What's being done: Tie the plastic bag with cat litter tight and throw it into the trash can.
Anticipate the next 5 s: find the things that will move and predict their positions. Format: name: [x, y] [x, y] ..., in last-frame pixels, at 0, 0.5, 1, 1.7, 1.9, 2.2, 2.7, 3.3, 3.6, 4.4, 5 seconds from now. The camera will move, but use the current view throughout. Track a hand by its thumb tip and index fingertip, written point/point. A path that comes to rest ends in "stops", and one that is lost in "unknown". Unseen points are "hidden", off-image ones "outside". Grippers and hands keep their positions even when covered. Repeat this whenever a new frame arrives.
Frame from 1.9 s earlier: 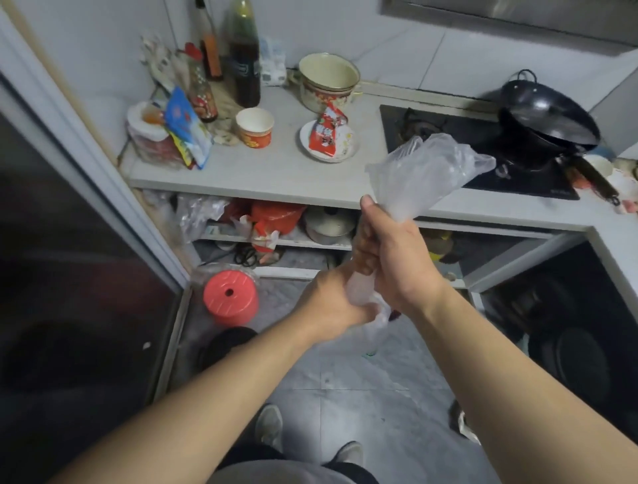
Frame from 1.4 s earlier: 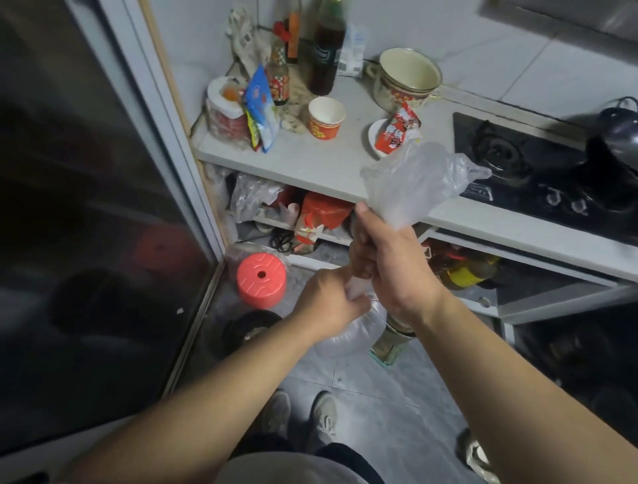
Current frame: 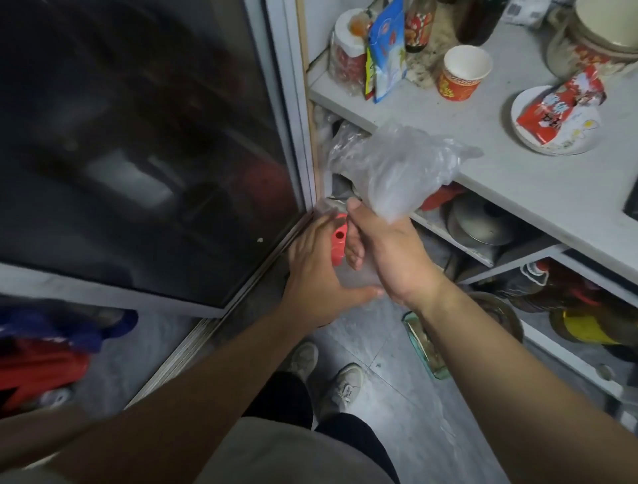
translucent plastic bag with cat litter: [387, 205] [323, 204] [312, 237] [336, 265] [339, 264] [338, 263] [341, 265] [338, 209] [343, 175] [246, 199] [156, 223]
left hand: [380, 283]/[351, 222] [332, 273]/[328, 251] [297, 277]/[296, 268] [314, 289]/[318, 270] [323, 292]/[320, 273] [320, 283]/[319, 261] [331, 272]/[333, 275] [338, 219]/[341, 218] [347, 189]/[344, 192] [334, 106]/[312, 127] [242, 58]/outside
right hand: [351, 200]/[358, 246] [284, 196]/[278, 226] [275, 211]/[273, 244] [315, 255]/[312, 267] [325, 257]/[320, 269] [325, 258]/[320, 268] [344, 248]/[340, 258] [340, 205]/[351, 211] [358, 179]/[363, 191] [330, 38]/[350, 76] outside

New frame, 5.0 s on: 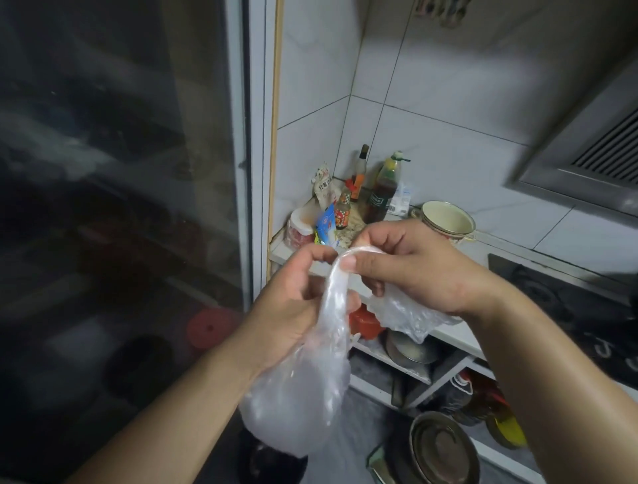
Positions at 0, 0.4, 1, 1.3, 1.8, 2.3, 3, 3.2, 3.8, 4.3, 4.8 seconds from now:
translucent plastic bag with cat litter: [307, 374] [311, 365] [327, 373] [343, 391] [327, 339] [344, 340] [368, 303] [347, 316] [368, 313] [370, 313] [359, 303]
left hand: [360, 303]/[351, 265] [320, 267]/[324, 263] [337, 278]/[335, 271] [338, 293]/[332, 274] [327, 267]/[319, 265] [342, 269]/[332, 274] [341, 247]/[355, 257] [346, 250]/[356, 259] [351, 253]/[362, 250] [367, 254]/[377, 235] [350, 226]/[350, 219]
right hand: [341, 261]/[359, 272] [334, 271]/[332, 253] [340, 302]/[350, 271] [341, 310]/[350, 274] [368, 276]/[360, 248] [343, 268]/[354, 254] [366, 252]/[375, 235] [360, 264]/[350, 258] [367, 266]/[357, 225] [377, 244]/[389, 252] [372, 253]/[369, 246]

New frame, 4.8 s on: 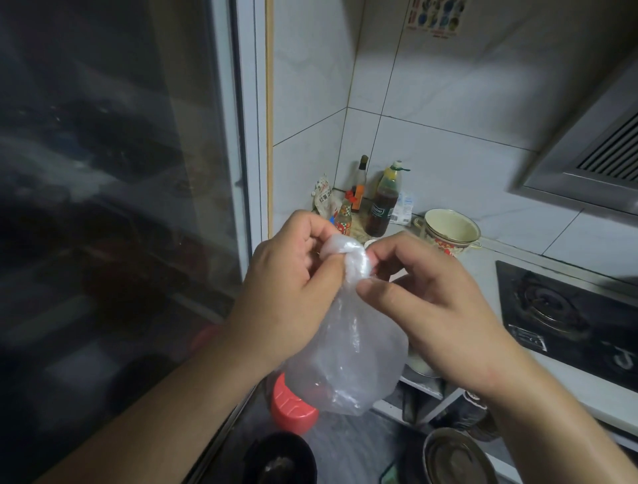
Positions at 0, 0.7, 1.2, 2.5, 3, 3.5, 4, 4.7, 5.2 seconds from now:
translucent plastic bag with cat litter: [349, 337] [370, 356] [337, 352] [306, 409] [282, 420] [271, 416] [281, 411] [273, 472] outside
left hand: [339, 253]/[338, 246] [341, 289]/[347, 279] [341, 279]/[337, 272] [334, 343]/[336, 351] [313, 361]/[304, 376] [297, 365]/[302, 374] [280, 389]/[290, 380] outside/[269, 481] outside
right hand: [360, 284]/[358, 275] [364, 278]/[363, 282] [359, 291]/[362, 264] [346, 320]/[348, 329] [340, 315]/[332, 319] [320, 320]/[316, 322] [298, 389]/[292, 386] [284, 483]/outside outside

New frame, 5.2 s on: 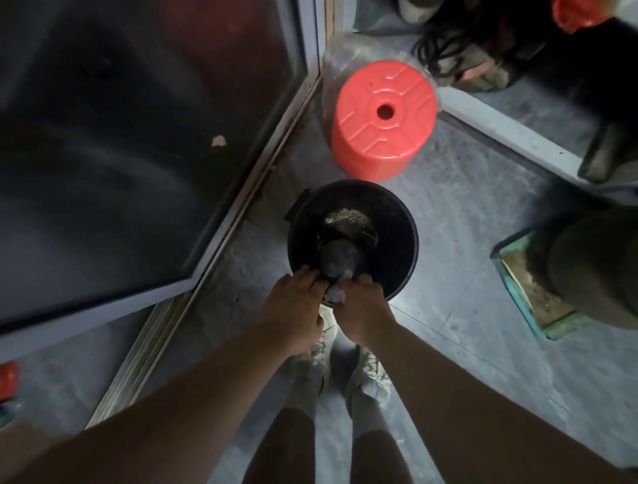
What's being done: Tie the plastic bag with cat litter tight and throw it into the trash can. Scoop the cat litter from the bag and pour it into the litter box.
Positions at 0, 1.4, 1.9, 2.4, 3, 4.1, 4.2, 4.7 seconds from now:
left hand: [322, 309]/[329, 272] outside unknown
right hand: [338, 305]/[337, 289] outside unknown

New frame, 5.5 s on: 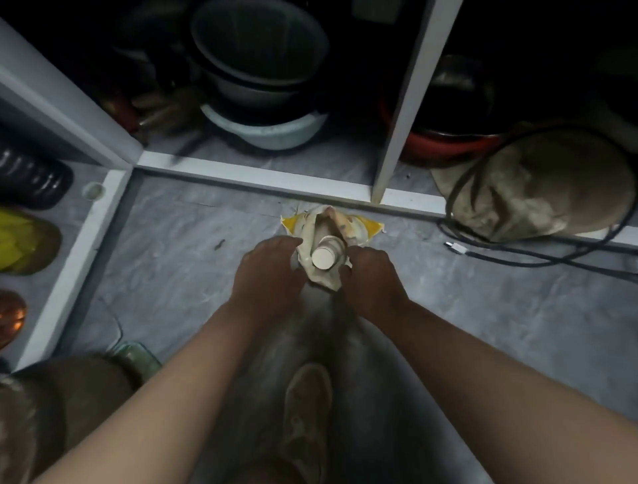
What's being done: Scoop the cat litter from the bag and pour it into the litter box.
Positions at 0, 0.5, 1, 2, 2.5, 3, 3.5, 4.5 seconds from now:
white printed paper cup: [326, 254] [317, 257] [323, 268] [325, 245] [327, 250] [353, 266] [449, 292] outside
left hand: [303, 267]/[302, 250] [304, 258]/[303, 240] [306, 253]/[301, 238] [305, 249]/[301, 236] [305, 252]/[300, 239] [323, 271]/[325, 255] [419, 303]/[429, 283] outside
right hand: [342, 268]/[345, 261] [319, 260]/[319, 245] [316, 259]/[326, 244] [313, 260]/[337, 240] [321, 269]/[339, 244] [344, 294]/[364, 265] [430, 311]/[464, 293] outside

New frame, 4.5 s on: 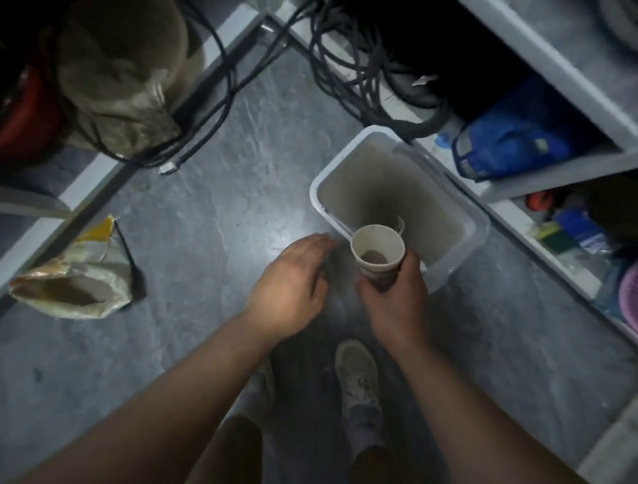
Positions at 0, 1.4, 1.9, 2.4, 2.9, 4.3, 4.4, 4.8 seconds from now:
white printed paper cup: [378, 255] [457, 269] [453, 261] [454, 256] [461, 273] [465, 265] [454, 264] [448, 251]
left hand: [315, 279]/[328, 242] [418, 274]/[426, 249] [418, 281]/[427, 255] [416, 279]/[421, 262] [409, 282]/[419, 261] stops
right hand: [355, 278]/[391, 246] [439, 280]/[469, 264] [436, 268]/[464, 254] [438, 267]/[466, 252] [448, 276]/[467, 272] [448, 274]/[478, 265] [442, 273]/[468, 258] [436, 259]/[464, 247]

